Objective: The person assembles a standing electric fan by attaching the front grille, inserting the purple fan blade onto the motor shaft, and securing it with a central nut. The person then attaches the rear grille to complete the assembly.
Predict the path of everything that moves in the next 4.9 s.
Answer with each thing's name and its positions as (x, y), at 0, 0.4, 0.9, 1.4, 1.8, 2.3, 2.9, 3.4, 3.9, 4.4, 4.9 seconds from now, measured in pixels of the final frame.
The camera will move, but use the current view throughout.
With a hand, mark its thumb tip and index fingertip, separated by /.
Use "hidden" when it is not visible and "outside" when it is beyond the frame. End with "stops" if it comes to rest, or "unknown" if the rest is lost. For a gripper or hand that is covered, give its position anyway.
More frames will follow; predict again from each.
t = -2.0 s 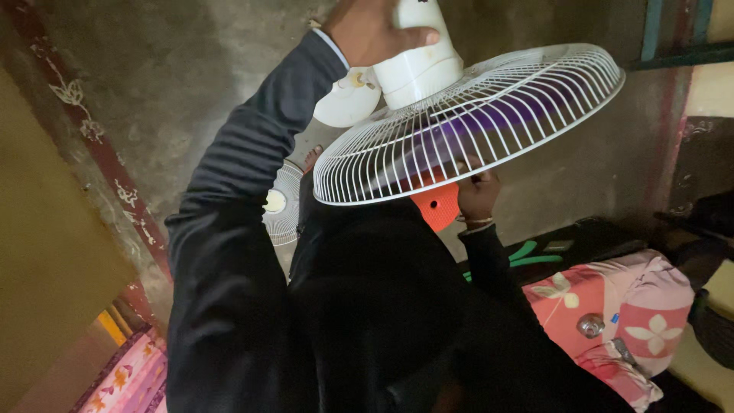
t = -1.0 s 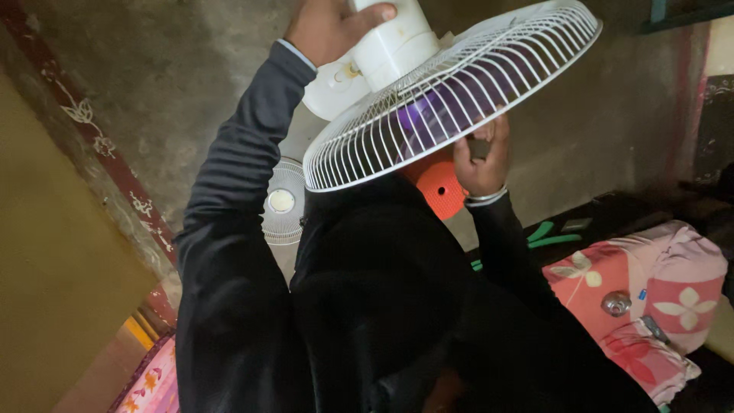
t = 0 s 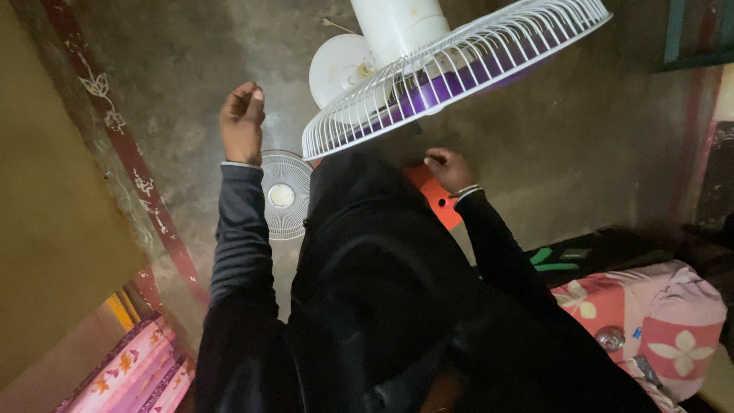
white front fan grille with yellow hub and rim: (281, 196) (281, 196) (281, 196) (281, 196) (281, 196) (281, 196) (281, 196) (281, 196) (281, 196) (262, 159) (280, 162)
left hand: (258, 94)/(255, 87) (269, 103)/(266, 97) (277, 166)/(282, 164) (302, 190)/(304, 189) (311, 207)/(312, 209) (318, 213)/(318, 216) (329, 203)/(329, 205) (338, 184)/(342, 188) (350, 176)/(351, 177) (363, 161)/(356, 162) (374, 157)/(362, 158)
right hand: (427, 161)/(429, 152) (424, 160)/(425, 150) (435, 161)/(435, 151) (424, 164)/(423, 154) (418, 165)/(416, 155) (421, 169)/(419, 160) (409, 172)/(406, 163) (361, 148)/(364, 145) (338, 133)/(343, 131) (344, 131)/(347, 128) (350, 136)/(352, 132)

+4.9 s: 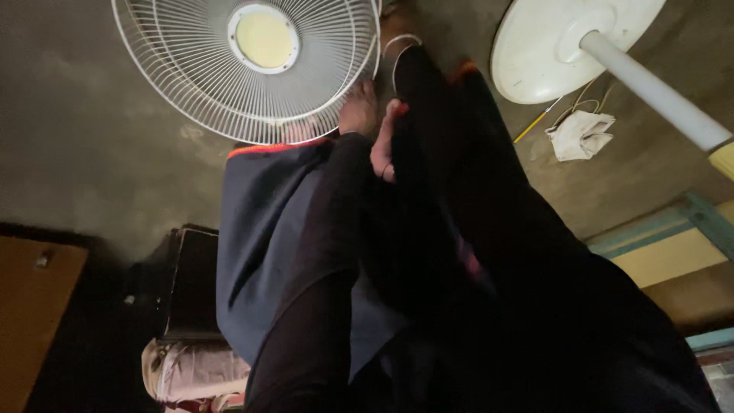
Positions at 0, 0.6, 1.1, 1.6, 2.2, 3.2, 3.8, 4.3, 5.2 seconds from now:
white front fan grille with yellow hub and rim: (263, 38) (318, 40) (319, 84) (315, 80) (352, 73) hidden hidden hidden hidden
yellow screwdriver with green handle: (531, 125) (531, 125) (531, 125) (560, 150) (541, 148) (663, 316) outside hidden hidden
left hand: (388, 98)/(366, 77) (374, 91)/(369, 79) (347, 91)/(333, 80) (346, 104)/(341, 103) (364, 70)/(350, 69) unknown
right hand: (373, 7)/(378, 2) (360, 59)/(362, 64) (514, 123)/(531, 109) (518, 149)/(528, 138) (527, 154)/(532, 153) (639, 235)/(576, 220) outside outside outside

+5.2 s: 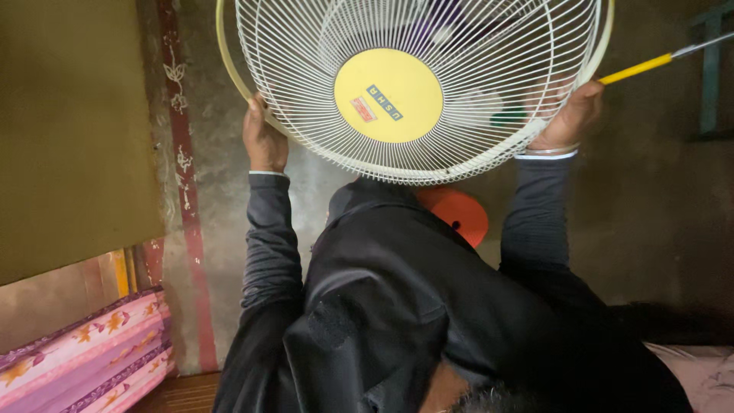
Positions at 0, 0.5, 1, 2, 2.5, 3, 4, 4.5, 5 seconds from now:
white front fan grille with yellow hub and rim: (389, 95) (398, 107) (433, 109) (474, 110) (471, 97) (452, 103) (472, 94) (483, 79) (494, 80)
yellow screwdriver with green handle: (619, 76) (616, 66) (477, 86) (638, 79) (645, 63) (581, 55) (580, 101) (568, 89) (500, 127)
left hand: (249, 103)/(273, 87) (281, 67)/(255, 27) (430, 119)/(414, 64) (340, 38)/(334, 73) (333, 57)/(326, 67) (309, 46)/(312, 53) (310, 44)/(327, 47) (366, 53)/(361, 20) (397, 65)/(386, 37)
right hand: (599, 85)/(565, 77) (548, 98)/(561, 68) (457, 113)/(479, 86) (600, 101)/(595, 89) (608, 72)/(601, 57) (555, 58)/(545, 52) (562, 104)/(548, 103) (545, 91)/(536, 92) (539, 84)/(528, 74)

